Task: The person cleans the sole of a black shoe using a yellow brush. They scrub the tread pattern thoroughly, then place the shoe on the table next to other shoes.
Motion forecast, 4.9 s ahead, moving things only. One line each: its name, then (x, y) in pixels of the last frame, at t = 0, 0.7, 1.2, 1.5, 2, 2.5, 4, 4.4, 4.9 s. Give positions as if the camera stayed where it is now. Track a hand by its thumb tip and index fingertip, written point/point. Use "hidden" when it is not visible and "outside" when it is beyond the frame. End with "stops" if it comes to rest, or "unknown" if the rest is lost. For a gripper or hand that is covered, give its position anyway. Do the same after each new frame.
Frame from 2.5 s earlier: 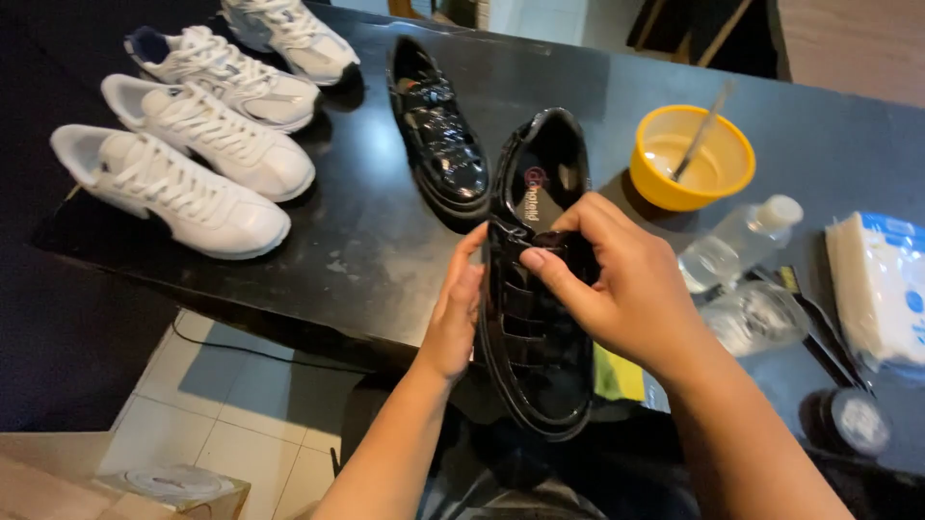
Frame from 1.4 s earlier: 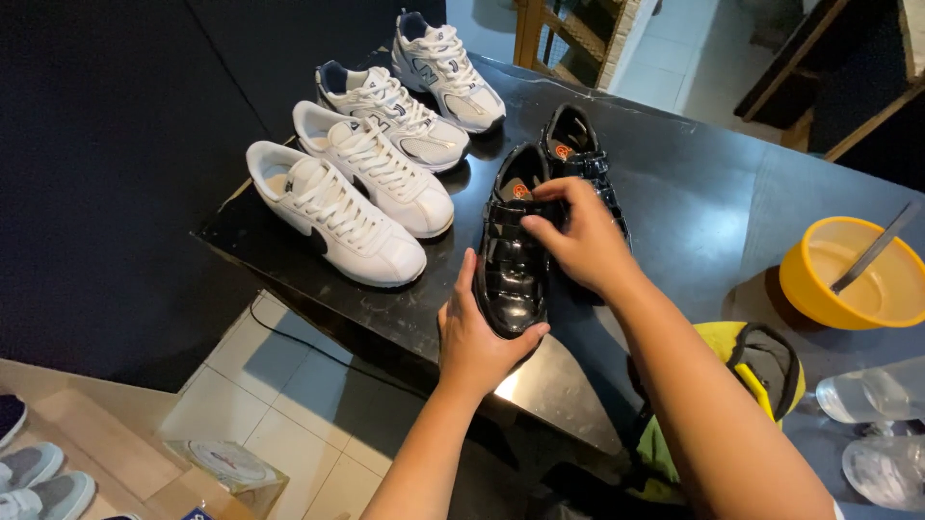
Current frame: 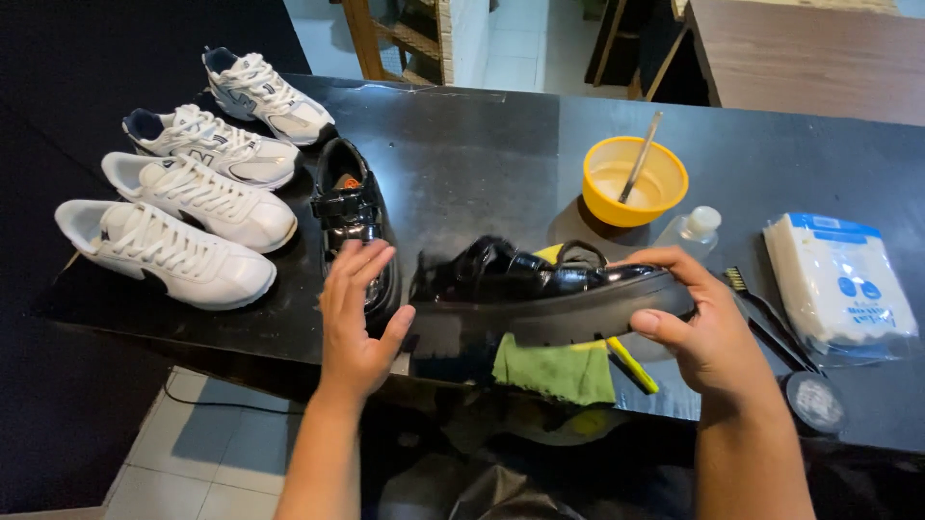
glossy black strap shoe: (546, 296) (491, 298) (547, 298) (593, 305) (597, 312) (601, 320) (535, 321) stops
yellow brush: (624, 358) (598, 315) (687, 344) (780, 317) (731, 302) (732, 299) (646, 337) (650, 292) (644, 259)
left hand: (407, 308)/(388, 255) (465, 323)/(462, 308) (513, 338)/(507, 312) (559, 345)/(548, 315) (564, 351)/(555, 321) (571, 354)/(558, 320) (485, 317)/(498, 315) stops
right hand: (635, 317)/(623, 271) (584, 326)/(591, 306) (692, 371)/(680, 336) (790, 331)/(761, 327) (754, 316)/(737, 331) (755, 324)/(727, 332) (647, 351)/(623, 317) (646, 300)/(626, 271) (629, 271)/(622, 238)

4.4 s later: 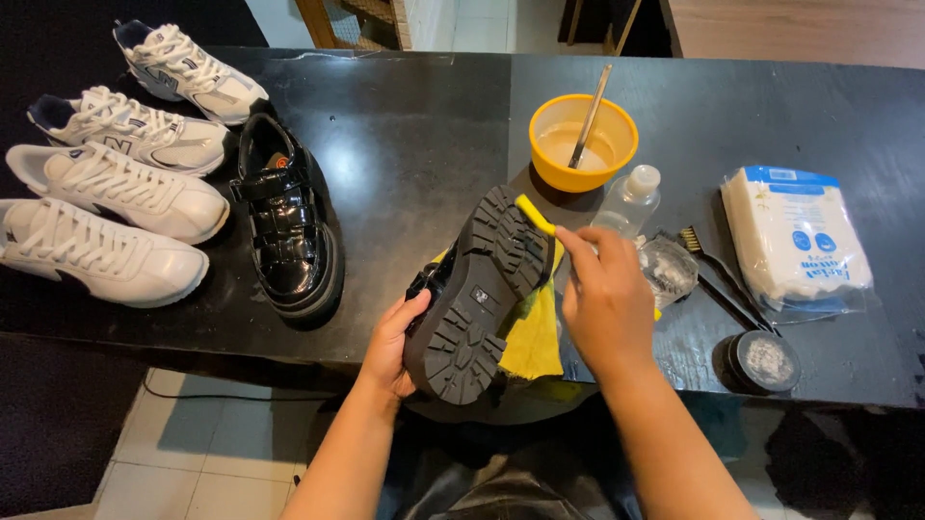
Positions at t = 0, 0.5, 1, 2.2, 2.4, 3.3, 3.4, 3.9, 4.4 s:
glossy black strap shoe: (478, 295) (479, 294) (480, 296) (483, 291) (480, 290) (477, 276) stops
yellow brush: (588, 257) (585, 223) (584, 308) (557, 377) (556, 374) (523, 330) (532, 312) (500, 317) (519, 279)
left hand: (429, 296)/(441, 290) (431, 295)/(439, 294) (434, 295)/(441, 297) (427, 290)/(441, 291) (399, 292)/(406, 292) (466, 365)/(430, 281) (467, 367)/(430, 281) (458, 346)/(433, 283) (463, 356)/(431, 283)
right hand: (585, 266)/(562, 237) (571, 236)/(561, 202) (570, 310)/(544, 288) (523, 381)/(502, 372) (525, 377)/(501, 366) (490, 348)/(471, 333) (498, 316)/(483, 316) (458, 345)/(445, 348) (481, 315)/(466, 315)

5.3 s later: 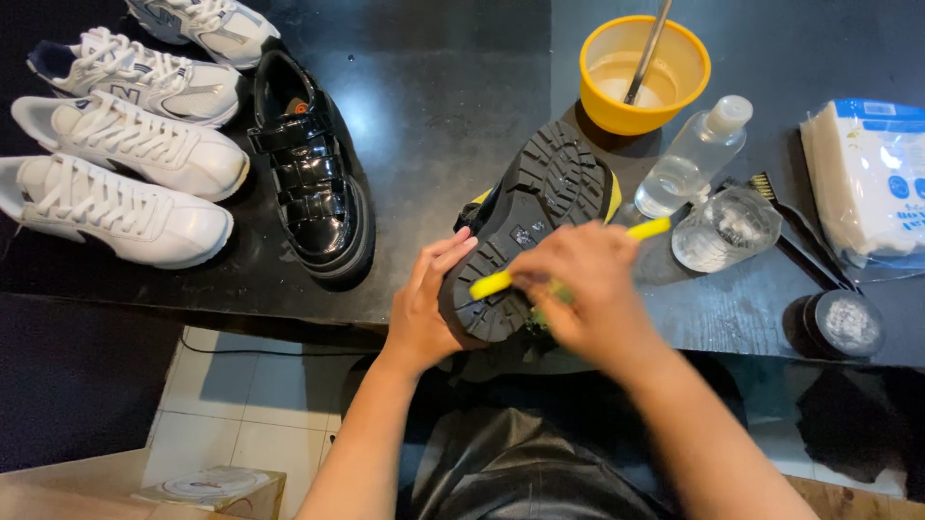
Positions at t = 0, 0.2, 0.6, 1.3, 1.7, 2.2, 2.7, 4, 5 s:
yellow brush: (571, 257) (588, 263) (609, 290) (588, 320) (595, 319) (615, 326) (622, 326) (592, 298) (590, 301)
left hand: (508, 326)/(472, 243) (510, 324)/(475, 242) (500, 326)/(471, 245) (491, 317)/(471, 245) (497, 322)/(474, 247) (498, 326)/(472, 248) (500, 327)/(477, 250) (512, 324)/(475, 243) (509, 317)/(476, 243)
right hand: (518, 280)/(509, 277) (529, 275)/(521, 269) (568, 317)/(537, 281) (542, 333)/(509, 299) (545, 341)/(504, 303) (559, 329)/(531, 302) (557, 330)/(536, 303) (551, 291)/(526, 284) (522, 325)/(524, 325)

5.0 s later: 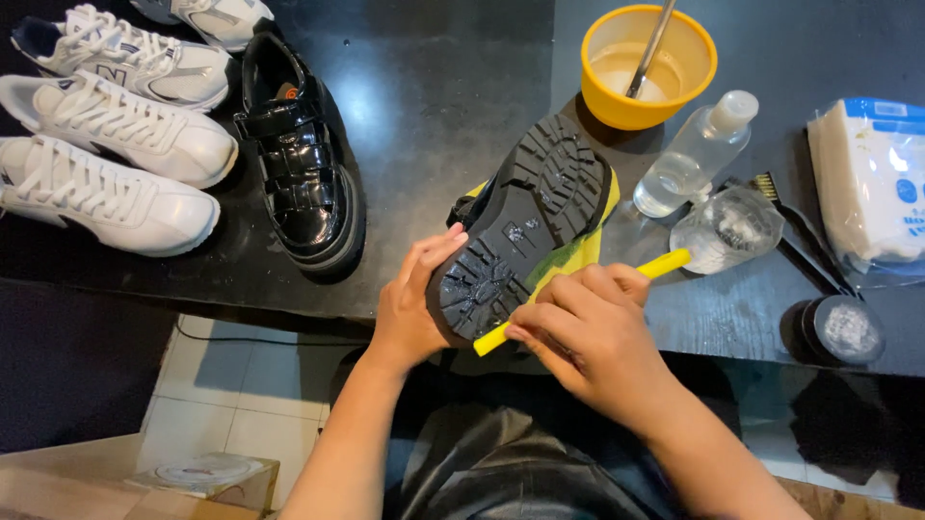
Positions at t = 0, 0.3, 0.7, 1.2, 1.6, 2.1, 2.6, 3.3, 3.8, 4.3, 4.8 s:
yellow brush: (582, 302) (584, 296) (589, 293) (576, 287) (563, 283) (576, 258) (538, 267) (546, 277) (566, 300) (589, 311) (612, 310)
left hand: (500, 315)/(468, 239) (503, 319)/(468, 239) (504, 322)/(468, 239) (502, 322)/(468, 239) (499, 327)/(466, 237) (491, 327)/(461, 241) (486, 302)/(467, 238) (485, 305)/(465, 236) (497, 319)/(463, 239) (488, 322)/(464, 241) (492, 327)/(461, 240)
right hand: (511, 325)/(514, 325) (512, 322)/(516, 317) (520, 321)/(526, 319) (506, 319)/(511, 315) (498, 321)/(503, 321) (517, 293)/(503, 294) (475, 302)/(481, 300) (468, 300)/(477, 298) (500, 293)/(502, 295) (548, 331)/(508, 297) (560, 325)/(528, 298)

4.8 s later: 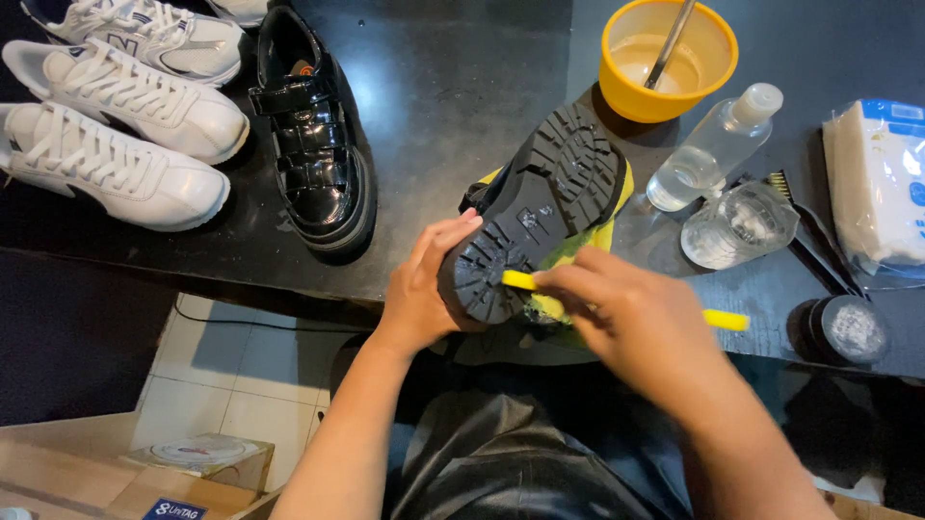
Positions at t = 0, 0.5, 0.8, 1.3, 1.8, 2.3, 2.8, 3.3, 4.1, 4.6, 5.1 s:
yellow brush: (624, 300) (637, 237) (639, 211) (583, 265) (630, 230) (598, 278) (638, 251) (612, 286) (637, 317) (634, 360) (620, 367)
right hand: (571, 314)/(540, 286) (591, 263)/(556, 239) (590, 247)/(550, 228) (530, 294)/(504, 296) (581, 258)/(553, 251) (545, 307)/(523, 307) (583, 270)/(561, 265) (558, 320)/(534, 314) (573, 314)/(564, 292) (589, 360)/(566, 322) (580, 359)/(558, 318)

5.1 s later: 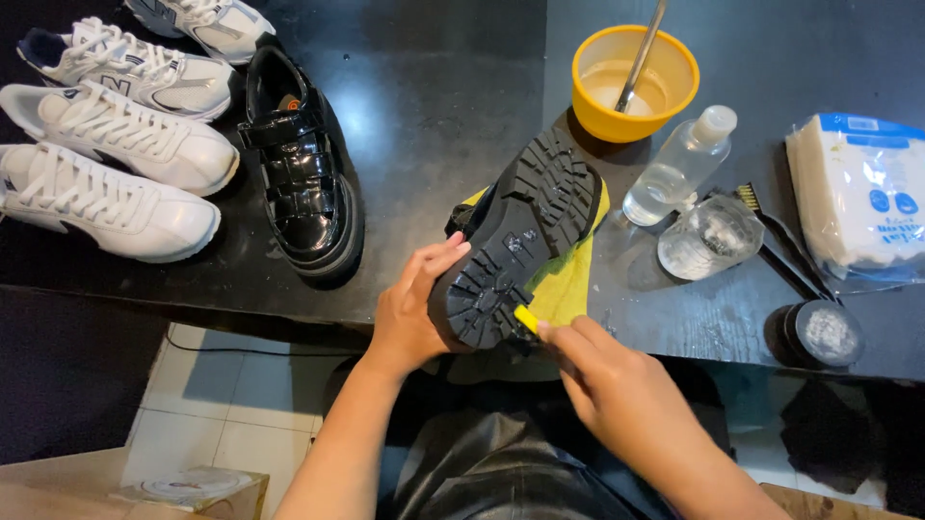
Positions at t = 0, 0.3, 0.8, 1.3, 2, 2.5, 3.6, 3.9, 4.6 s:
yellow brush: (604, 378) (544, 313) (564, 325) (592, 350) (537, 328) (547, 318) (568, 313) (594, 258) (605, 241)
left hand: (489, 334)/(463, 249) (480, 323)/(461, 253) (487, 325)/(461, 249) (487, 324)/(462, 246) (472, 313)/(463, 247) (477, 315)/(464, 250) (488, 321)/(464, 247) (493, 334)/(462, 248) (498, 328)/(468, 246)
right hand: (566, 372)/(542, 333) (506, 305)/(488, 271) (528, 314)/(513, 289) (559, 331)/(541, 306) (498, 329)/(473, 287) (510, 330)/(471, 290) (546, 356)/(485, 334) (563, 308)/(512, 281) (556, 270)/(529, 258)

